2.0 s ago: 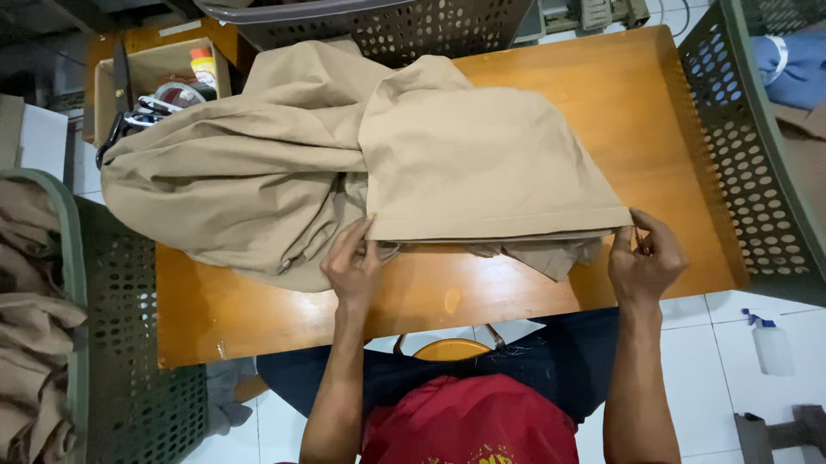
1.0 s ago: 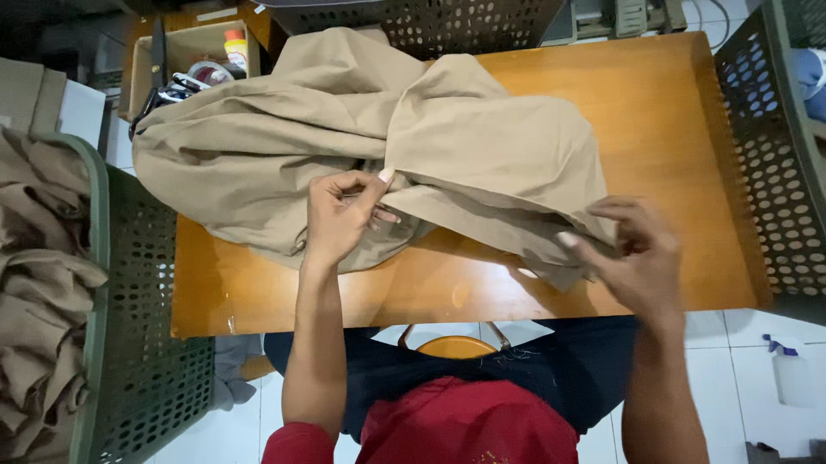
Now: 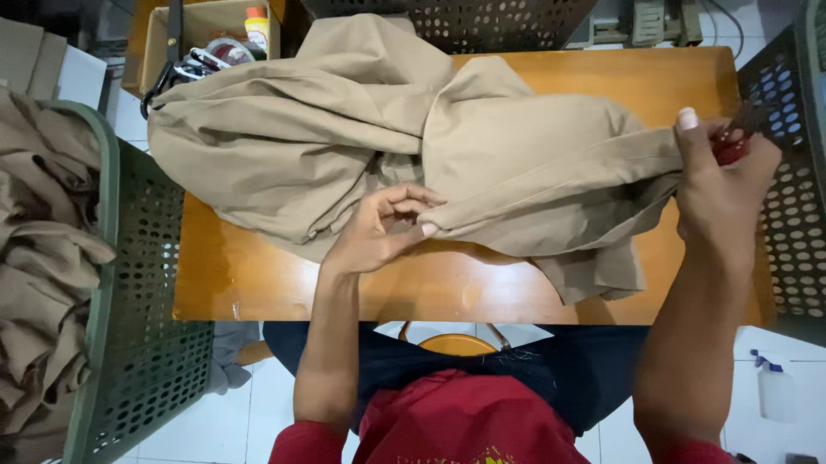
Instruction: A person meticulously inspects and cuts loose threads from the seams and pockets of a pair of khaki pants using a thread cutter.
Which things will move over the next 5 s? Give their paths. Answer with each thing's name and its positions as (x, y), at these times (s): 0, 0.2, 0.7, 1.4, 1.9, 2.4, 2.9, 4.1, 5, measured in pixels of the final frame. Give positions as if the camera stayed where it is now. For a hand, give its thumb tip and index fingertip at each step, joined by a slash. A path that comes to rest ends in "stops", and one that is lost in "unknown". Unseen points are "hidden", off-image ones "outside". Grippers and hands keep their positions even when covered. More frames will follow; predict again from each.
khaki pants: (407, 155) (401, 154) (394, 154) (394, 151) (390, 150) (391, 148) (387, 147) (406, 143) (392, 139)
red thread cutter: (736, 139) (729, 145) (701, 161) (694, 227) (554, 223) (562, 193) (669, 255) (698, 264) (619, 302)
left hand: (436, 228)/(442, 204) (433, 218)/(439, 187) (436, 192)/(434, 171) (441, 192)/(434, 176) (477, 210)/(475, 192) (469, 212)/(466, 189) (420, 183)/(411, 173) (415, 201)/(397, 187) (365, 198)/(368, 182)
right hand: (690, 114)/(700, 139) (683, 120)/(693, 160) (664, 137)/(661, 156) (653, 191)/(651, 217) (500, 227)/(501, 192) (506, 202)/(512, 167) (604, 236)/(636, 222) (658, 236)/(654, 252) (602, 276)/(609, 277)

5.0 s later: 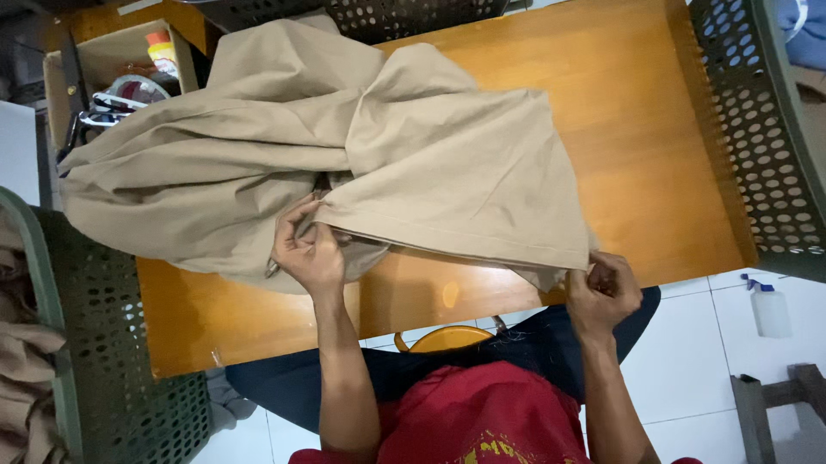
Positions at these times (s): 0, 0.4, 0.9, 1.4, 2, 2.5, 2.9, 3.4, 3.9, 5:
khaki pants: (336, 155) (337, 155) (347, 166) (351, 163) (385, 176) (389, 120) (367, 179) (366, 129) (441, 92) (444, 169)
red thread cutter: (601, 277) (643, 273) (679, 163) (679, 155) (782, 138) outside (617, 86) (503, 166) outside (573, 224)
left hand: (321, 223)/(320, 207) (320, 224)/(327, 217) (327, 149)/(319, 146) (317, 138)/(319, 141) (81, 107)/(88, 103) outside (350, 16)/outside outside outside (424, 261)/(418, 217)
right hand: (582, 252)/(588, 253) (611, 257)/(610, 245) (633, 136)/(649, 151) (626, 131)/(635, 162) (711, 91)/(713, 126) outside (548, 41)/(547, 18) (483, 149)/(492, 139) (743, 31)/(780, 9) (513, 212)/(514, 203)

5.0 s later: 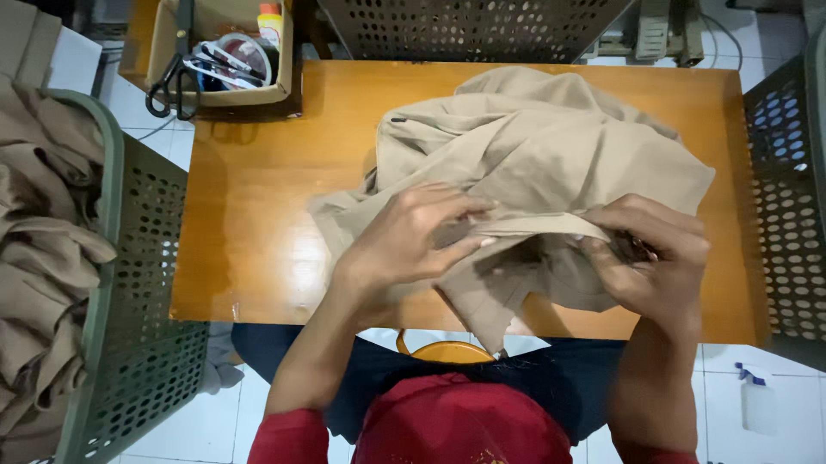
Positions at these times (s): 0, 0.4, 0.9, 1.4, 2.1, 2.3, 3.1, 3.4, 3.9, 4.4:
khaki pants: (529, 174) (519, 179) (514, 177) (518, 174) (518, 173) (514, 153) (475, 146) (478, 129) (513, 131) (500, 149)
red thread cutter: (638, 249) (633, 233) (628, 228) (618, 237) (678, 233) (714, 255) (588, 250) (601, 225) outside (764, 161)
left hand: (493, 251)/(496, 211) (522, 266)/(501, 231) (491, 284)/(482, 297) (520, 225)/(517, 202) (413, 23)/outside outside outside outside outside (320, 96)/(298, 35)
right hand: (582, 227)/(583, 220) (582, 216)/(575, 209) (581, 214)/(573, 203) (555, 212)/(569, 198) (614, 223)/(639, 218) (697, 227)/(704, 230) (538, 247)/(540, 234) (576, 200)/(583, 185) (798, 117)/(792, 162) (693, 143)/(699, 168)

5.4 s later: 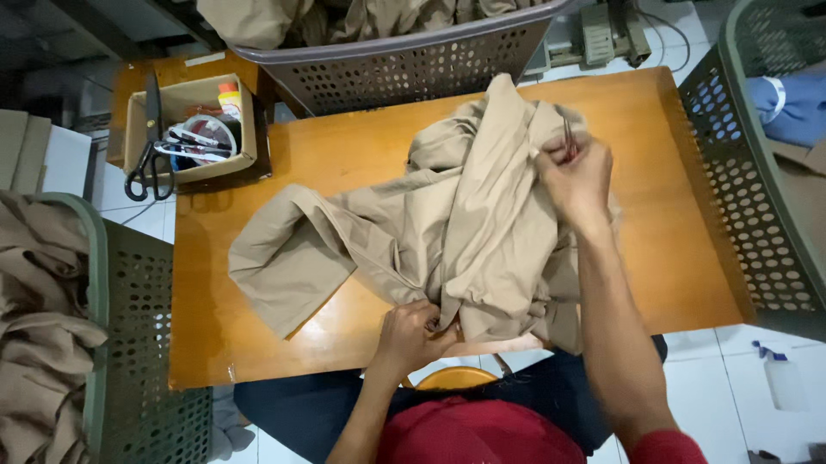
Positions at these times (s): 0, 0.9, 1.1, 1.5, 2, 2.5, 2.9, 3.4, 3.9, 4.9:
khaki pants: (445, 226) (441, 255) (441, 254) (481, 197) (448, 218) (437, 228) (433, 226) (441, 246) (454, 239) (452, 241)
red thread cutter: (568, 144) (555, 172) (542, 152) (790, 197) (620, 299) (492, 161) (595, 128) (627, 233) (610, 309) (559, 225)
left hand: (459, 326)/(431, 331) (445, 283)/(442, 262) (417, 256)/(416, 238) (355, 178)/(361, 161) (367, 295)/(366, 315) (369, 287)/(368, 295) (460, 290)/(416, 273) (448, 180)/(437, 121) (428, 235)/(406, 192) (409, 261)/(395, 252)
right hand: (536, 153)/(545, 149) (500, 182)/(522, 170) (513, 139)/(515, 151) (757, 137)/(765, 176) (592, 266)/(589, 280) (474, 185)/(487, 188) (512, 140)/(532, 162) (561, 248)/(565, 245) (567, 317)/(578, 324) (512, 208)/(517, 209)

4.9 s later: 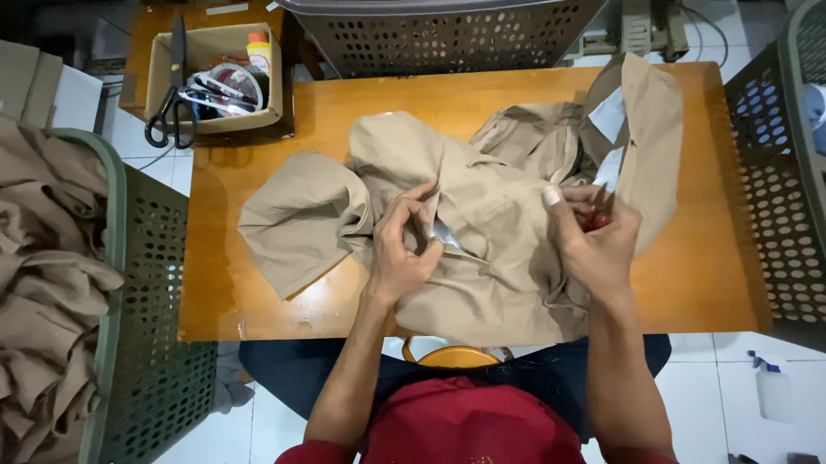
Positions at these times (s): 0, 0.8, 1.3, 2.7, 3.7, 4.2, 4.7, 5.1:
red thread cutter: (599, 213) (625, 248) (631, 235) (598, 335) (642, 349) (662, 327) (572, 287) (601, 335)
left hand: (438, 235)/(426, 225) (403, 215)/(398, 213) (423, 223)/(416, 217) (515, 280)/(497, 262) (506, 266)/(487, 249) (510, 296)/(498, 272) (464, 277)/(450, 256) (413, 270)/(420, 244)
right hand: (550, 191)/(555, 192) (574, 207)/(580, 214) (603, 203)/(602, 189) (527, 284)/(540, 256) (591, 296)/(588, 307) (600, 316)/(601, 313) (520, 295)/(527, 293) (546, 350)/(550, 323)

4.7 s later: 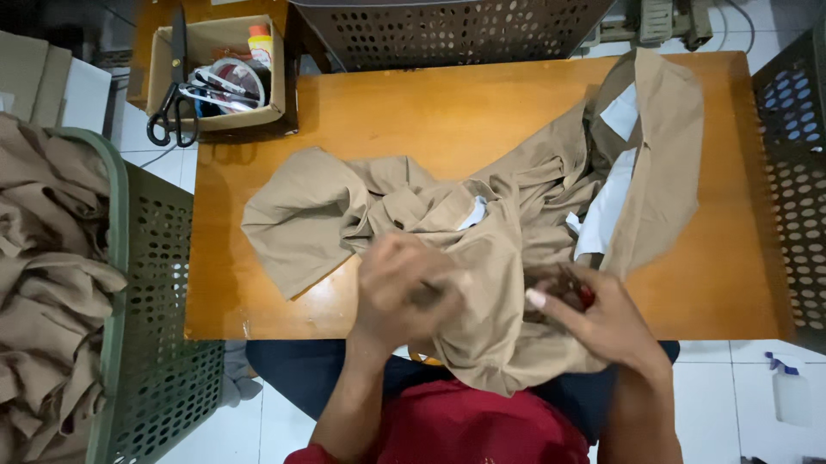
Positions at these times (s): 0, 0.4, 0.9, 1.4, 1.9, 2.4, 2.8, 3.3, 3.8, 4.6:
khaki pants: (497, 232) (491, 235) (486, 237) (495, 236) (480, 233) (480, 236) (481, 227) (469, 232) (471, 225) (482, 229)
red thread cutter: (582, 291) (612, 342) (588, 356) (599, 355) (667, 319) (661, 355) (607, 379) (605, 285) (619, 265) (624, 291)
left hand: (468, 285)/(453, 262) (417, 273)/(423, 246) (410, 267)/(407, 225) (462, 367)/(448, 347) (241, 220)/(223, 228) (273, 268)/(279, 245) (414, 362)/(432, 302) (462, 417)/(470, 387) (472, 372)/(463, 373) (435, 287)/(449, 285)
right hand: (528, 299)/(535, 296) (555, 356)/(558, 327) (526, 360)/(537, 344) (553, 393)/(540, 330) (609, 310)/(605, 298) (604, 346)/(607, 339) (536, 379)/(550, 375) (549, 272)/(569, 263) (573, 244)/(588, 229) (586, 263)/(593, 259)

